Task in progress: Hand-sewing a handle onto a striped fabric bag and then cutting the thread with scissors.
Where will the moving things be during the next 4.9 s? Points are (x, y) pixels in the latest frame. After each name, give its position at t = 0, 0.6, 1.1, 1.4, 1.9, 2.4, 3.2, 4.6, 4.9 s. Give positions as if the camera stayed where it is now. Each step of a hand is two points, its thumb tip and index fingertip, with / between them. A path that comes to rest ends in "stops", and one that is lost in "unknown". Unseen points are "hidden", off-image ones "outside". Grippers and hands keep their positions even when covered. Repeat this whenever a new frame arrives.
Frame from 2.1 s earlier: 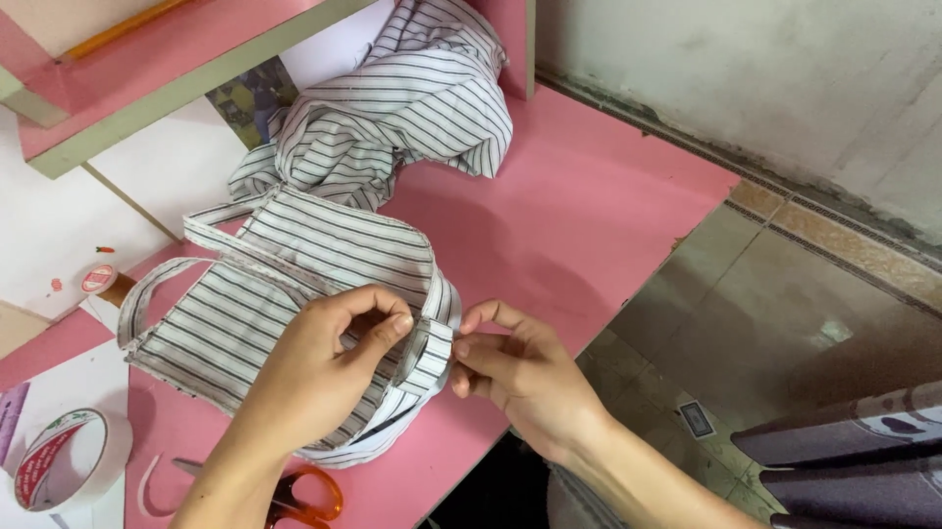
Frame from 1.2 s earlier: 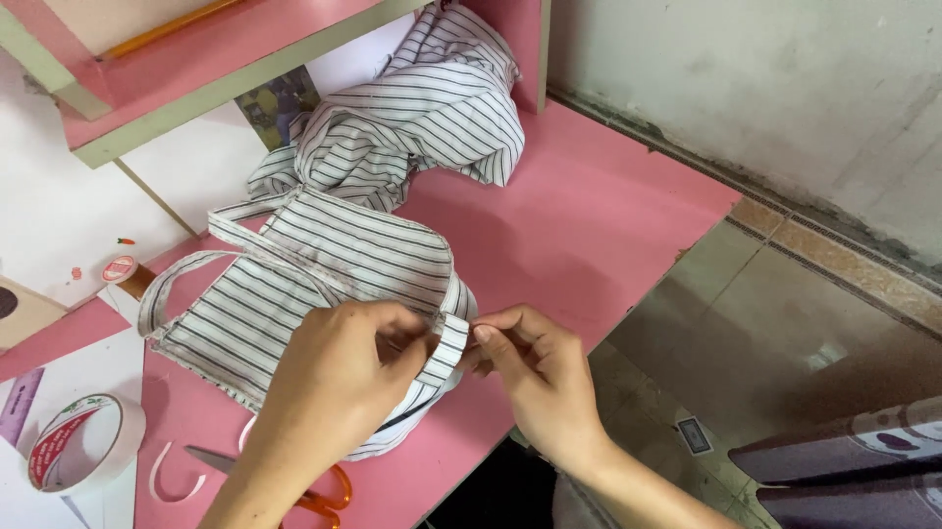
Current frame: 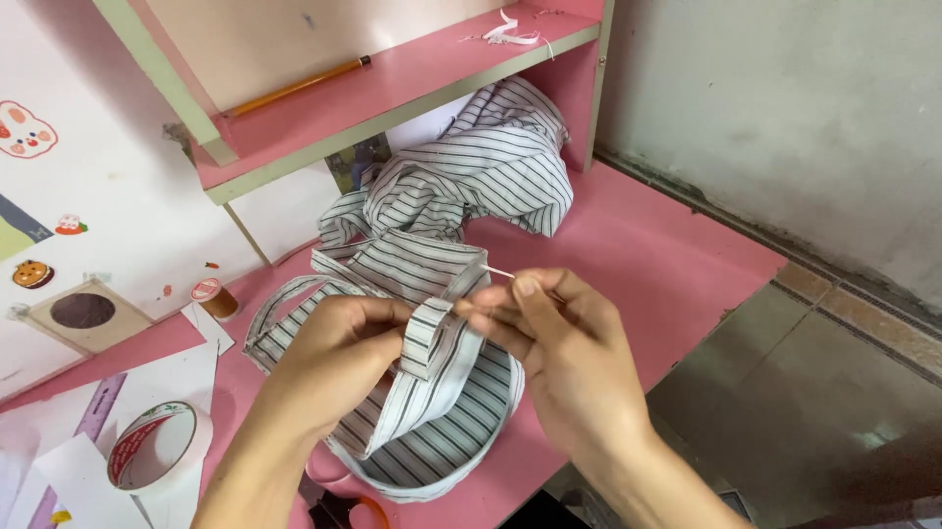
striped fabric bag with handles: (405, 353) (373, 330) (389, 325) (389, 321) (393, 330) (382, 335) (382, 337) (378, 351) (382, 355)
sewing needle with thread: (499, 272) (518, 306) (537, 340) (500, 339) (516, 352) (506, 348) (490, 341) (477, 336) (486, 331)
left hand: (411, 346)/(441, 337) (472, 334)/(474, 335) (492, 354)/(514, 319) (511, 364)/(510, 338) (515, 354)/(525, 351) (502, 344)/(507, 345) (492, 333)/(493, 346) (485, 342)/(488, 355) (486, 335)/(495, 331)
right hand: (527, 283)/(507, 292) (541, 304)/(527, 298) (552, 353)/(546, 337) (532, 360)/(523, 344) (556, 344)/(542, 365) (535, 358)/(510, 337) (553, 351)/(542, 342) (533, 365)/(531, 353) (581, 361)/(563, 332)

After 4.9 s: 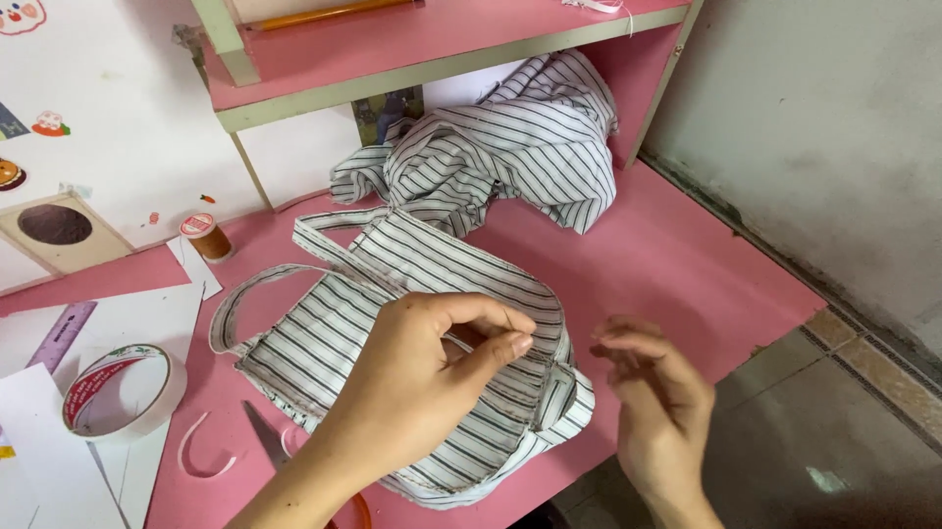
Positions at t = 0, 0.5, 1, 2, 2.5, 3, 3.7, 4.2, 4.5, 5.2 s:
sewing needle with thread: (527, 335) (551, 344) (605, 305) (613, 295) (616, 290) (566, 336) (574, 362) (573, 359) (571, 358) (569, 347)
left hand: (529, 341)/(537, 337) (547, 356)/(561, 332) (554, 389)/(550, 325) (419, 251)/(420, 267) (482, 292)/(475, 285) (540, 392)/(554, 400) (543, 381)/(545, 391) (547, 374)/(545, 380) (548, 372)/(542, 374) (545, 372)/(544, 368)
right hand: (614, 380)/(604, 347) (540, 382)/(539, 340) (588, 335)/(580, 318) (628, 327)/(604, 323) (607, 329)/(596, 307) (589, 367)/(579, 341) (615, 379)/(604, 408) (608, 369)/(595, 385) (606, 378)/(604, 393) (605, 359)/(603, 374)

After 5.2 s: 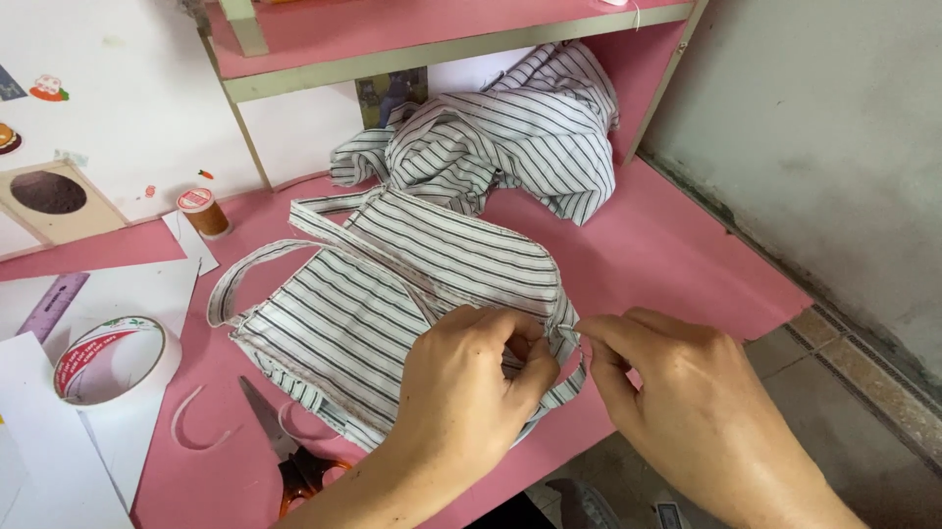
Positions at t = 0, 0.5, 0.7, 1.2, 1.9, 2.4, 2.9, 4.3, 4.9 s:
sewing needle with thread: (568, 329) hidden hidden hidden hidden (542, 325) hidden hidden hidden
left hand: (543, 354)/(542, 350) (540, 357)/(530, 355) (540, 356)/(538, 348) (537, 359)/(540, 359) (538, 359)/(538, 360) (538, 362)/(539, 358) (538, 361)/(537, 369) (525, 364)/(518, 367) (518, 359)/(518, 360)
right hand: (603, 342)/(600, 357) (603, 319)/(571, 326) (631, 309)/(559, 319) (595, 298)/(544, 306) (599, 298)/(551, 319) (581, 295)/(541, 326) (574, 320)/(545, 344) (596, 317)/(556, 338) (566, 316)/(525, 313)

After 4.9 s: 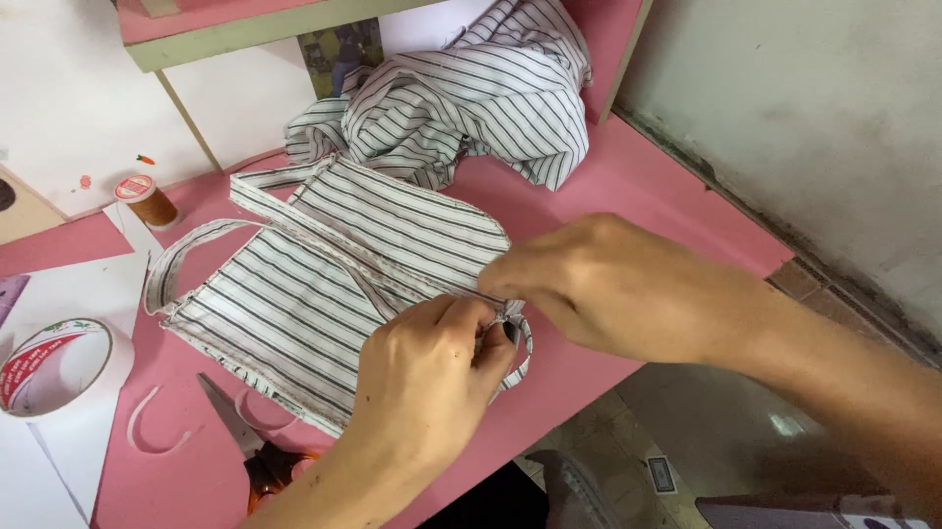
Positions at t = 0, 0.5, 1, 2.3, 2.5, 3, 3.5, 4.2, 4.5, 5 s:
sewing needle with thread: hidden (501, 299) (500, 308) (495, 297) (484, 284) hidden hidden hidden hidden hidden
left hand: (481, 338)/(480, 340) (484, 325)/(484, 332) (492, 336)/(495, 328) (487, 314)/(494, 341) (477, 308)/(464, 349) (459, 285)/(479, 288) (470, 280)/(476, 292) (477, 290)/(481, 303) (480, 297)/(491, 300) (479, 301)/(492, 311)
right hand: (522, 291)/(477, 291) (498, 279)/(487, 289) (505, 288)/(500, 304) (495, 274)/(490, 301) (486, 252)/(461, 227) (510, 293)/(505, 281) (517, 303)/(517, 320) (513, 305)/(503, 302) (530, 299)/(518, 326) (534, 304)/(524, 340)

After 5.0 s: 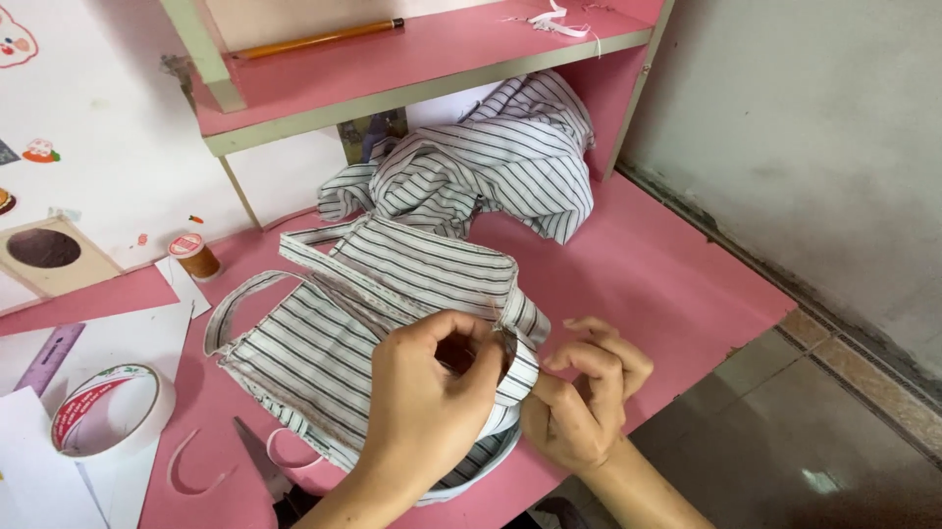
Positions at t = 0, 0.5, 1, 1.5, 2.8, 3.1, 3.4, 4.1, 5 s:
left hand: (496, 349)/(508, 358) (476, 332)/(488, 342) (480, 335)/(491, 354) (481, 330)/(480, 335) (483, 325)/(482, 330) (492, 332)/(487, 334) (489, 332)/(488, 331) (484, 330)/(479, 330) (500, 354)/(493, 354)
right hand: (546, 352)/(538, 385) (520, 338)/(522, 341) (538, 336)/(523, 353) (521, 348)/(524, 344) (526, 358)/(512, 339) (518, 358)/(506, 343) (513, 356)/(502, 347) (532, 345)/(518, 307) (516, 243)/(520, 259)

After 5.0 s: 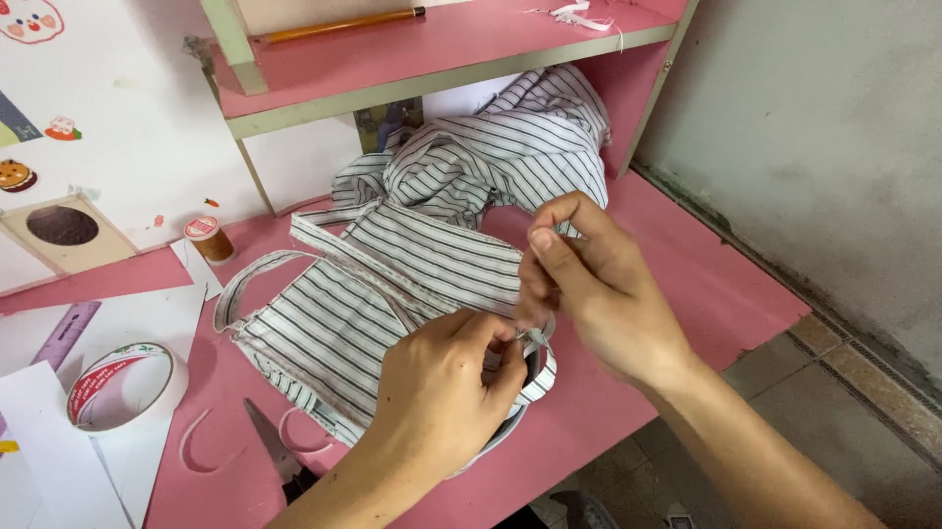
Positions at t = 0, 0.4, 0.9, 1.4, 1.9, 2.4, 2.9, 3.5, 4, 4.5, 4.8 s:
striped fabric bag with handles: (393, 320) (398, 315) (393, 313) (397, 319) (390, 341) stops
sewing needle with thread: (530, 235) (535, 236) (540, 237) (544, 237) (514, 278) (433, 347) (428, 378) (459, 348) (453, 341) (464, 360) (452, 340)
orange-handled scissors: (289, 469) (289, 469) (289, 469) (289, 469) (289, 469) (289, 469) (297, 491) (363, 495) (600, 349) (581, 310) (581, 308)
left hand: (512, 346)/(505, 345) (507, 346)/(494, 354) (497, 352)/(488, 355) (537, 331)/(545, 329) (470, 318)/(454, 270) (452, 374)/(464, 413) (431, 381)/(437, 381) (468, 357)/(473, 364) (455, 349)/(464, 355) (483, 377)/(483, 388) (467, 358)/(470, 371)
right hand: (536, 235)/(539, 250) (523, 240)/(527, 237) (514, 230)/(522, 236) (543, 257)/(530, 247) (532, 289)/(522, 276) (449, 354)/(450, 323) outside outside/(405, 512) (679, 400)/(636, 335) (663, 322)/(624, 288) (658, 307)/(598, 285)

